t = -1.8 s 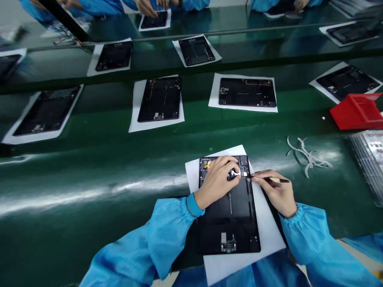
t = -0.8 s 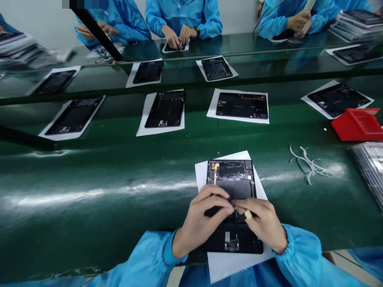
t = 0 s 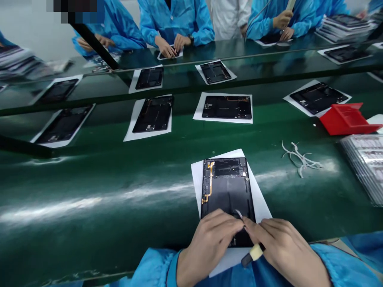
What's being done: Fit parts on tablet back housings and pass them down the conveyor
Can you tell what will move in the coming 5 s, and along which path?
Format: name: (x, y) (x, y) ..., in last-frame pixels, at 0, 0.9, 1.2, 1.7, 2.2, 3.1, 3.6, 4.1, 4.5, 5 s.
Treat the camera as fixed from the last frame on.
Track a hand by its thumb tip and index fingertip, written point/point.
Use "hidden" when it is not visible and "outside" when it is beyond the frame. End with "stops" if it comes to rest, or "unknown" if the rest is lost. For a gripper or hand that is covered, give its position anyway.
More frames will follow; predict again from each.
black tweezers with cream grip: (255, 253) (306, 168) (296, 167) (244, 207) (244, 206) (263, 198) (258, 195) (253, 193) (230, 121) (229, 107)
black tablet housing on white sheet: (227, 199) (227, 199) (227, 199) (227, 199) (227, 199) (227, 195) (223, 191) (218, 187) (212, 131) (193, 107)
black tablet housing on white sheet: (227, 108) (227, 108) (227, 108) (227, 108) (227, 108) (227, 108) (189, 111) (189, 110) (156, 128) (214, 192)
white adhesive backing strip: (238, 214) (288, 148) (289, 144) (289, 144) (289, 144) (289, 144) hidden hidden hidden hidden
left hand: (237, 229)/(248, 231) outside/(233, 276) (234, 185)/(232, 186) (232, 175)/(230, 175) (232, 175)/(229, 175) (193, 141)/(192, 138) (166, 117)/(159, 115) (167, 115)/(168, 113) (150, 159)/(146, 144) unknown
right hand: (259, 235)/(243, 221) (293, 163)/(291, 160) (286, 166)/(285, 164) (251, 200)/(237, 195) (249, 198)/(237, 194) (255, 191)/(253, 188) unknown

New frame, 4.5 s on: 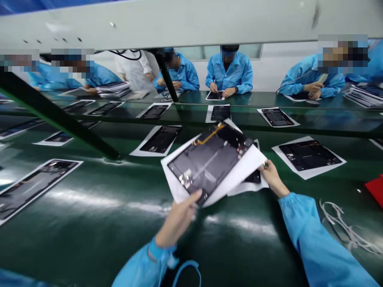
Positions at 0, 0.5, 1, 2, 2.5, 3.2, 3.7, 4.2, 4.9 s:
black tweezers with cream grip: (264, 165) (263, 151) (286, 214) (284, 222) (284, 217) (281, 217) (283, 220) (286, 223) (290, 215)
black tablet housing on white sheet: (250, 174) (236, 148) (199, 152) stops
black tablet housing on white sheet: (208, 162) (242, 237) stops
right hand: (254, 162)/(260, 164) (258, 152)/(261, 152) (284, 207)/(277, 214) (270, 217)/(271, 219) (270, 213)/(271, 214) (267, 214)/(267, 215) (270, 216)/(270, 218) (270, 218)/(271, 220) (282, 215)/(273, 217)

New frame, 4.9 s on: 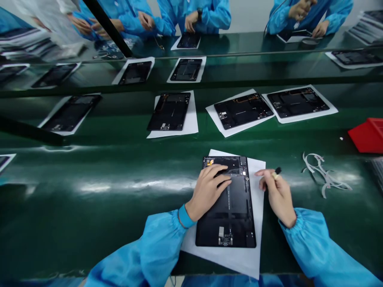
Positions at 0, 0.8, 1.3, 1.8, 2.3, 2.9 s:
black tweezers with cream grip: (274, 174) (251, 272) (260, 268) (323, 189) (248, 212) (247, 212)
white adhesive backing strip: hidden (233, 230) (243, 233) (308, 169) hidden hidden
left hand: (229, 182)/(231, 178) (233, 243)/(234, 247) (232, 273)/(240, 263) unknown
right hand: (265, 175)/(257, 177) (247, 256)/(234, 237) (263, 246)/(252, 235) (309, 184)/(307, 181) (250, 205)/(241, 196) (250, 207)/(238, 200)

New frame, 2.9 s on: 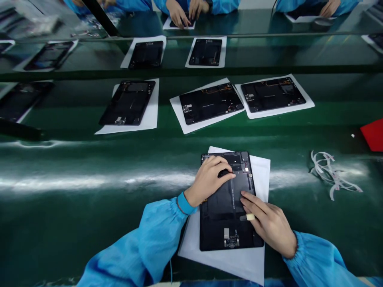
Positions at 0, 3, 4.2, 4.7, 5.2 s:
black tablet housing on white sheet: (230, 200) (226, 188) (204, 111) (197, 94) (176, 96)
black tablet housing on white sheet: (272, 94) (235, 90) hidden hidden (313, 227)
left hand: (234, 174)/(231, 171) (215, 194)/(215, 180) (186, 115)/(181, 115) (184, 97)/(179, 94) outside/(269, 235)
right hand: (254, 210)/(240, 202) (259, 79)/(265, 77) unknown

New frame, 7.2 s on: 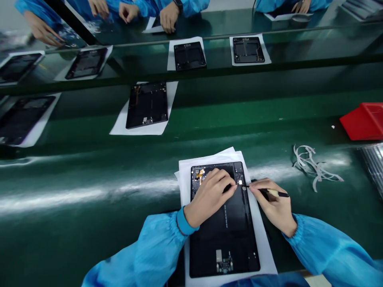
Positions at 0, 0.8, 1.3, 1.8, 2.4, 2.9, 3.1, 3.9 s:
black tweezers with cream grip: (270, 191) (269, 200) (272, 191) (267, 184) (264, 185) (263, 186) (265, 185) (269, 186)
right hand: (253, 189)/(252, 191) (255, 196)/(251, 197) (254, 187)/(254, 190) (249, 184)/(250, 185) (248, 187)/(247, 187) (246, 186)/(246, 187) (246, 186)/(247, 187) (250, 185)/(250, 188)

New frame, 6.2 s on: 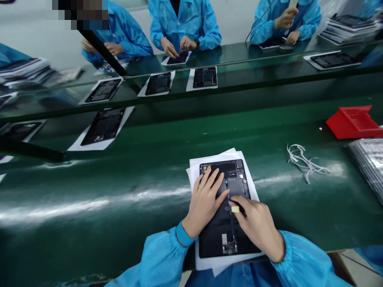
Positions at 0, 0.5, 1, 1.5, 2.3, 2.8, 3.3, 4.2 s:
black tweezers with cream grip: (235, 209) (233, 220) (225, 255) (260, 283) (261, 281) (264, 198) (317, 170) (250, 208)
white adhesive backing strip: hidden hidden (214, 236) (237, 233) (238, 225) (250, 209) (295, 155) hidden
left hand: (225, 191)/(224, 175) (224, 214)/(226, 204) (215, 241)/(212, 257) (236, 249)/(239, 261) (234, 252)/(245, 244) unknown
right hand: (235, 205)/(230, 200) (232, 212)/(221, 208) (227, 238)/(213, 223) (250, 256)/(238, 234) (260, 255)/(242, 234) (261, 195)/(257, 200) (315, 169)/(314, 166) (253, 204)/(240, 197)

